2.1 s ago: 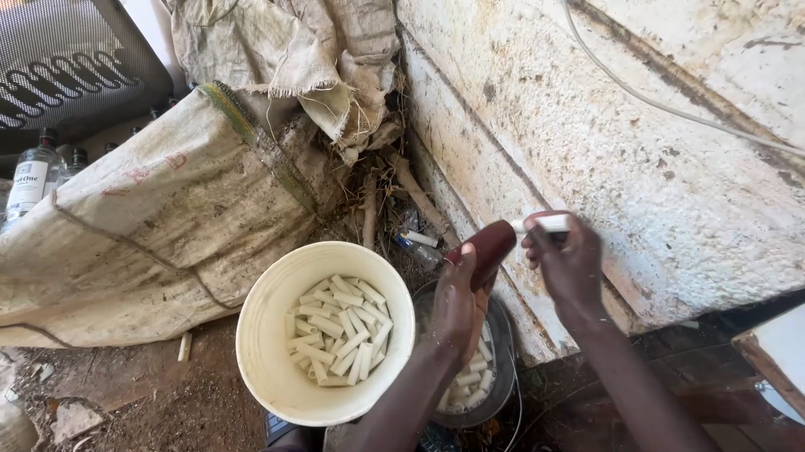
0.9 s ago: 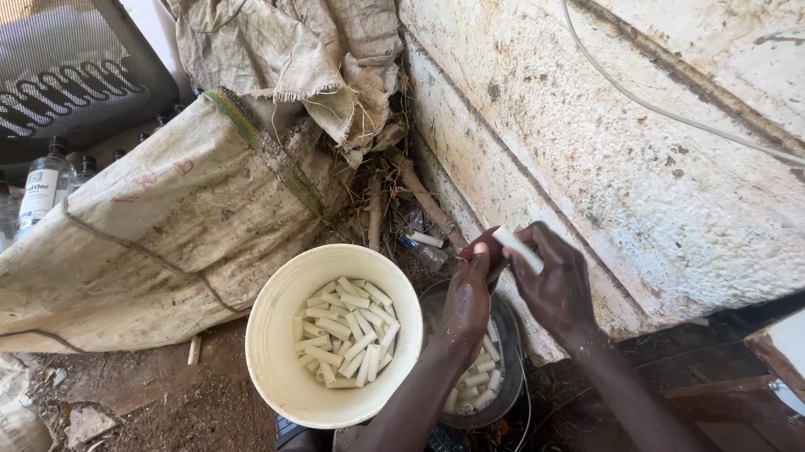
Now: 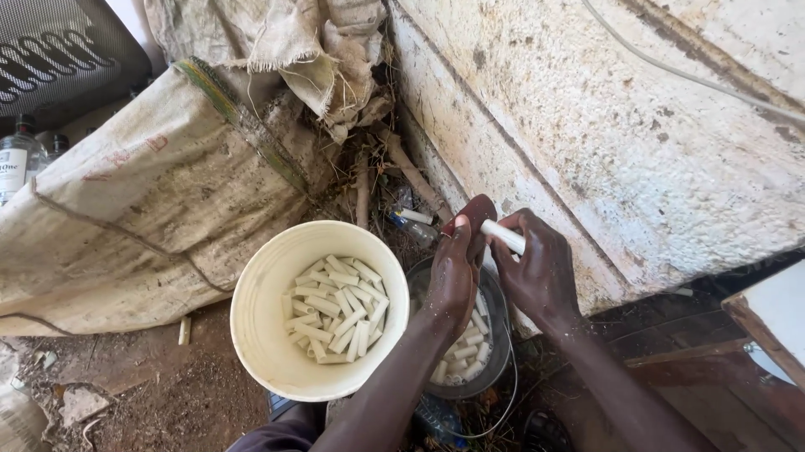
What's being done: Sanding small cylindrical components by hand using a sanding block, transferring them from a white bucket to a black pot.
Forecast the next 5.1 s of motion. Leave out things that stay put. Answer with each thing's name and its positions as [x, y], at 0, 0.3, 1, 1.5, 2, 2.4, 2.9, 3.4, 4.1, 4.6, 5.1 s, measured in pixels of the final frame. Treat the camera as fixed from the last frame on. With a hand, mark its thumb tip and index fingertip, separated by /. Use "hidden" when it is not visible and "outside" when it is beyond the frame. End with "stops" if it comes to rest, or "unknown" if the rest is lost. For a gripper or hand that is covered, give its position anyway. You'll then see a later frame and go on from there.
dark red sanding block: [474, 220] [467, 230] [472, 219] [473, 227] [474, 235] [460, 232] [461, 232] [465, 233] [473, 227] [453, 221] [473, 227]
small white tube: [504, 236] [514, 227] [498, 239] [513, 234] [513, 233] [513, 233] [519, 230] [503, 233] [497, 251] [527, 224] [522, 226]
left hand: [465, 212]/[484, 216] [446, 218]/[470, 211] [455, 220]/[471, 225] [471, 212]/[474, 226] [469, 224]/[477, 228] [439, 222]/[442, 229] [447, 226]/[446, 233] [460, 226]/[464, 232] [466, 222]/[476, 240] [433, 218]/[433, 228] [490, 228]/[491, 206]
right hand: [492, 237]/[495, 232] [502, 231]/[510, 225] [495, 239]/[492, 241] [492, 234]/[501, 230] [495, 223]/[499, 226] [514, 220]/[508, 224] [506, 223]/[508, 220] [487, 229]/[489, 229] [476, 249]/[480, 252] [524, 215]/[523, 212] [515, 223]/[513, 219]

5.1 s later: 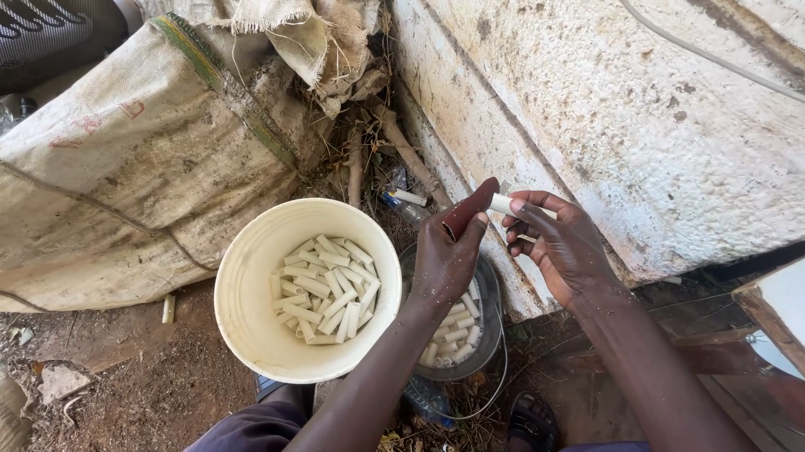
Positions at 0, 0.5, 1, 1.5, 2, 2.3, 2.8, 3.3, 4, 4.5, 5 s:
dark red sanding block: [469, 208] [474, 217] [475, 215] [464, 211] [459, 209] [462, 202] [456, 196] [456, 201] [460, 201] [459, 206] [464, 212]
small white tube: [519, 208] [518, 211] [526, 212] [505, 218] [517, 216] [510, 216] [495, 217] [487, 220] [491, 218] [499, 214] [512, 203]
left hand: [487, 209]/[488, 187] [478, 231]/[486, 200] [479, 226]/[494, 208] [477, 222]/[482, 185] [455, 207]/[458, 201] [467, 209]/[470, 199] [459, 197]/[461, 198] [452, 195]/[462, 200] [440, 200]/[452, 201] [457, 200]/[466, 195] [456, 204]/[460, 203]
right hand: [512, 204]/[510, 201] [508, 207]/[506, 201] [517, 204]/[514, 202] [490, 222]/[489, 213] [505, 212]/[503, 204] [513, 202]/[500, 204] [485, 218]/[482, 213] [481, 223]/[482, 229] [479, 218]/[481, 229] [487, 212]/[488, 215] [494, 199]/[503, 202]

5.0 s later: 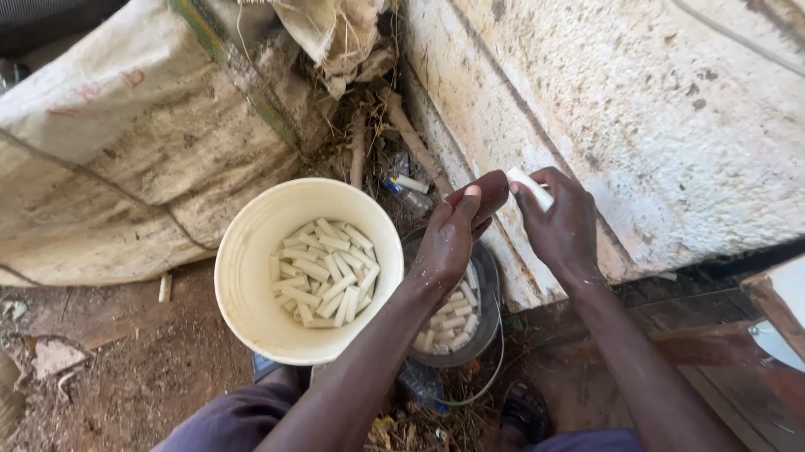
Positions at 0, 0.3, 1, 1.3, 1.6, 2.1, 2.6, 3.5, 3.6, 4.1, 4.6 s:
dark red sanding block: [482, 197] [467, 192] [488, 194] [479, 187] [454, 184] [459, 184] [467, 188] [501, 208] [493, 195] [487, 195] [483, 193]
small white tube: [530, 190] [523, 199] [505, 224] [499, 216] [516, 197] [513, 196] [516, 193] [534, 187] [520, 203] [516, 202] [511, 205]
left hand: [475, 188]/[477, 188] [453, 177]/[447, 189] [491, 191]/[485, 199] [472, 185]/[474, 190] [429, 177]/[433, 188] [451, 163]/[439, 176] [451, 166]/[452, 182] [517, 206]/[519, 207] [509, 201]/[511, 196] [500, 199]/[495, 195] [502, 194]/[537, 213]
right hand: [512, 185]/[521, 189] [532, 184]/[513, 195] [502, 195]/[505, 194] [484, 212]/[490, 215] [515, 199]/[510, 192] [509, 207]/[497, 180] [521, 186]/[506, 180] [530, 176]/[532, 174] [504, 203]/[501, 202] [500, 199]/[497, 201] [515, 185]/[511, 186]

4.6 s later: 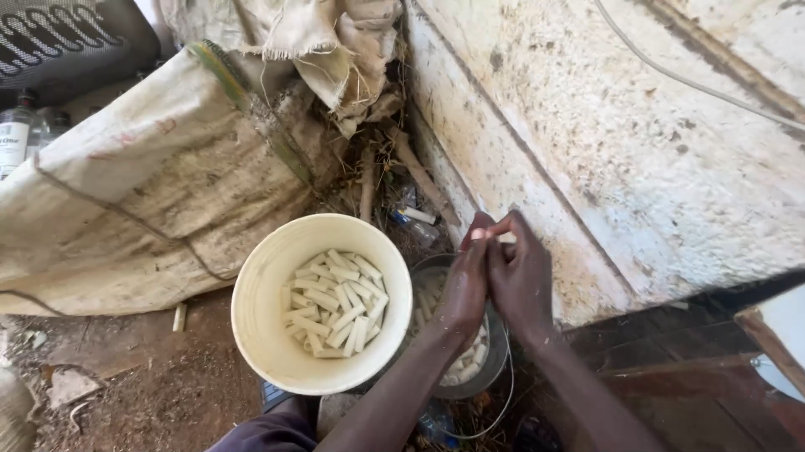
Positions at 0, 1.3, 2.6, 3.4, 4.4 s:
dark red sanding block: [478, 227] [483, 239] [455, 224] [451, 231] [458, 233]
small white tube: [506, 237] [524, 231] [536, 223] stops
left hand: [495, 228]/[530, 245] [471, 233]/[483, 230] [400, 210]/[456, 204] [404, 217]/[453, 210] [415, 219]/[458, 211]
right hand: [509, 219]/[505, 220] [531, 201]/[522, 203] [543, 198]/[535, 199] stops

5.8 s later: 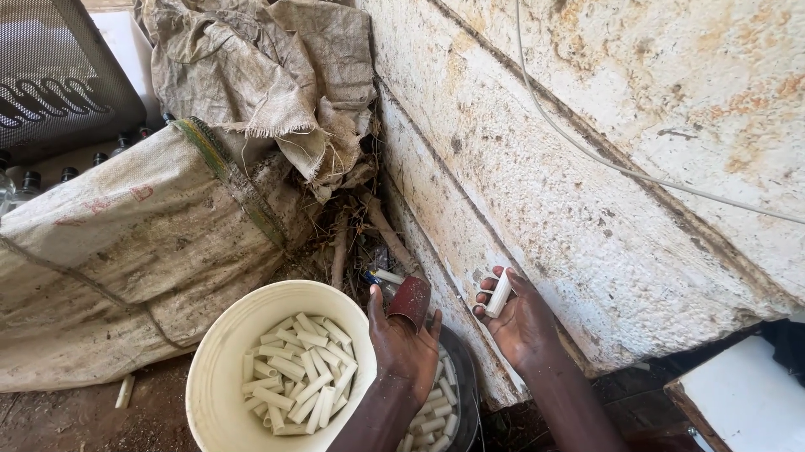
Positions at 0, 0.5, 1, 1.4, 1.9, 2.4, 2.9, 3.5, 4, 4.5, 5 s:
dark red sanding block: [409, 303] [412, 304] [420, 302] [433, 298] [420, 305] [419, 310] [409, 315] [412, 313] [451, 303] [465, 306] [455, 300]
small white tube: [499, 293] [500, 293] [519, 276] [515, 280] [506, 283] [495, 289] [487, 291] [485, 288] [471, 288] [488, 277] [484, 273]
left hand: [374, 288]/[405, 277] [376, 290]/[413, 280] [395, 285]/[418, 287] [412, 290]/[418, 290] [387, 289]/[407, 290] [390, 295]/[403, 294] [393, 313]/[391, 310] [380, 298]/[394, 296] [442, 299]/[455, 289] [453, 303]/[484, 299] [448, 290]/[471, 275]
right hand: [504, 271]/[500, 270] [506, 271]/[500, 271] [525, 269]/[517, 254] [531, 264]/[506, 254] [519, 273]/[503, 263] [501, 275]/[498, 269] [494, 280]/[497, 272] [492, 286]/[492, 267] [467, 278]/[471, 272] [482, 272]/[484, 271] [472, 267]/[477, 273]

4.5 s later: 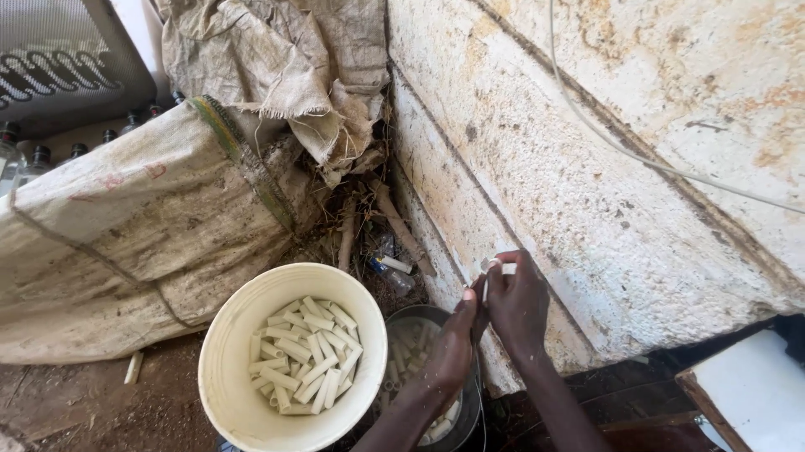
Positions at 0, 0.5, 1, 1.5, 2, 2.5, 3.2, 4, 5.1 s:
dark red sanding block: [478, 295] [469, 289] [464, 283] [472, 291] [463, 274] [465, 309] [452, 297] [453, 280] [457, 295]
small white tube: [501, 267] [497, 263] [500, 273] [491, 281] [470, 290] [502, 273] [478, 286] [465, 295] [492, 289]
left hand: [468, 292]/[497, 288] [463, 278]/[484, 265] [452, 283]/[449, 280] [466, 288]/[475, 268] [451, 276]/[486, 298] [446, 292]/[472, 291] [435, 284]/[454, 278] [445, 283]/[474, 289] [441, 284]/[457, 280]
right hand: [495, 262]/[497, 262] [486, 257]/[489, 263] [510, 262]/[499, 253] [495, 261]/[489, 255] [490, 252]/[492, 254] [508, 254]/[505, 257] [485, 270]/[477, 269] [485, 259]/[484, 265] [499, 270]/[485, 268]

